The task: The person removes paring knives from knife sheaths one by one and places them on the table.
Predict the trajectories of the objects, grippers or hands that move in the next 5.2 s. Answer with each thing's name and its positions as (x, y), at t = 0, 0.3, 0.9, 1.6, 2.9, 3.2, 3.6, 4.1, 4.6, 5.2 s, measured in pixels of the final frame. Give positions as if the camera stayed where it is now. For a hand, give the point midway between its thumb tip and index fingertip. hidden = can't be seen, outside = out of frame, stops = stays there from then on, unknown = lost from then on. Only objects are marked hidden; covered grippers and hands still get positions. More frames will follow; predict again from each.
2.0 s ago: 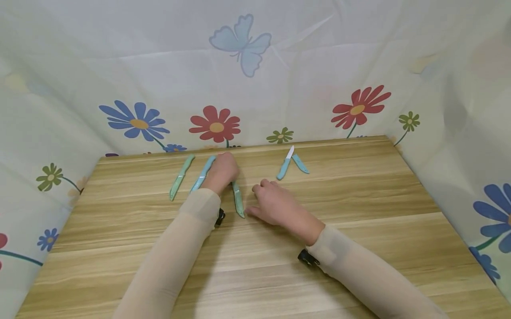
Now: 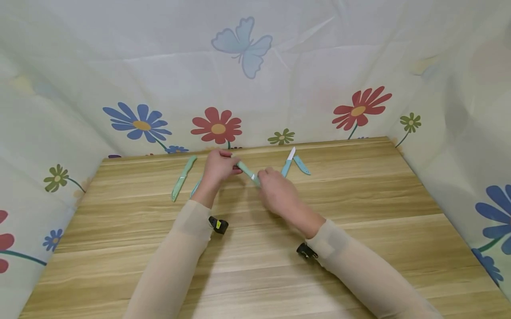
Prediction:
green paring knife: (247, 171) (249, 166) (253, 162) (252, 163) (252, 165) (252, 164) (251, 164) (254, 164) stops
green knife sheath: (257, 183) (263, 175) (270, 166) (270, 162) (270, 164) (270, 163) (269, 163) (268, 163) stops
left hand: (231, 156) (231, 153) (231, 154) (230, 160) (229, 161) (232, 158) (241, 161) (245, 165) stops
right hand: (256, 185) (260, 178) (268, 165) (267, 162) (267, 163) (268, 162) (268, 162) (267, 162) (265, 163) (262, 166)

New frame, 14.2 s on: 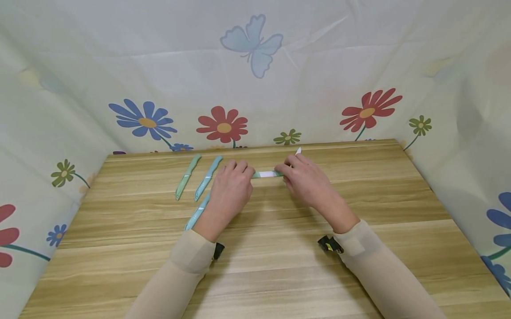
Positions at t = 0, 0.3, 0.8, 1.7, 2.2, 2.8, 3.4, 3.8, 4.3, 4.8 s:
green paring knife: (258, 175) (258, 174) (255, 174) (247, 169) (244, 168) (249, 161) (256, 151) stops
green knife sheath: (279, 174) (280, 173) (283, 173) (290, 170) (292, 170) (289, 160) (284, 156) hidden hidden hidden
left hand: (245, 174) (244, 174) (241, 174) (235, 174) (234, 175) (241, 169) (249, 161) stops
right hand: (274, 173) (275, 173) (278, 172) (286, 172) (287, 171) (285, 163) (280, 152) (278, 156) (277, 156) (278, 150)

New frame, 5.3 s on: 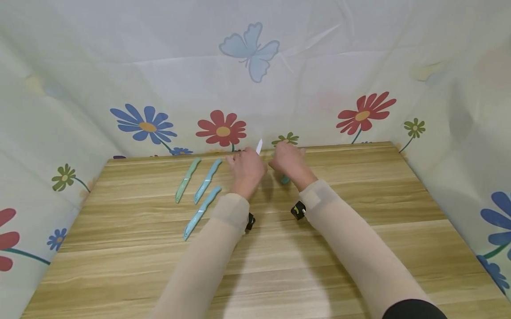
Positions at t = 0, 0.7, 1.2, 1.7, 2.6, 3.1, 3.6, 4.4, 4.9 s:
green paring knife: (258, 152) (259, 155) (265, 160) (268, 163) (268, 164) (268, 164) (266, 170) stops
left hand: (251, 161) (254, 164) (260, 171) (262, 171) (262, 171) (262, 169) (260, 169) (249, 175) (241, 179)
right hand: (272, 156) (271, 165) (272, 165) (271, 164) (271, 166) (273, 166) (274, 159) (268, 164) (265, 174)

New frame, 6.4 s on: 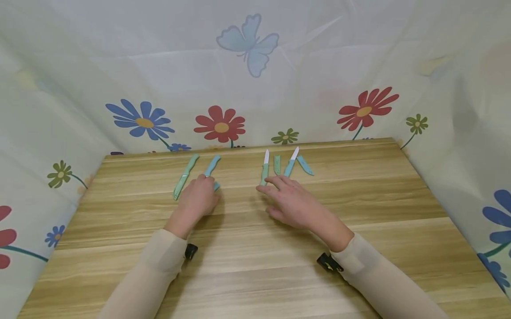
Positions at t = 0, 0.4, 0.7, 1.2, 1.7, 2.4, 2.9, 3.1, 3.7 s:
blue paring knife in sheath: (216, 187) (218, 186) (203, 216) (215, 212) (223, 209) (226, 204) (232, 196) (235, 192) (246, 177)
left hand: (211, 190) (211, 186) (209, 186) (209, 186) (211, 186) (213, 183) (213, 172) (217, 171) (223, 161)
right hand: (257, 198) (255, 198) (251, 196) (244, 198) (232, 204) (226, 213) (234, 206) (238, 200) (249, 183)

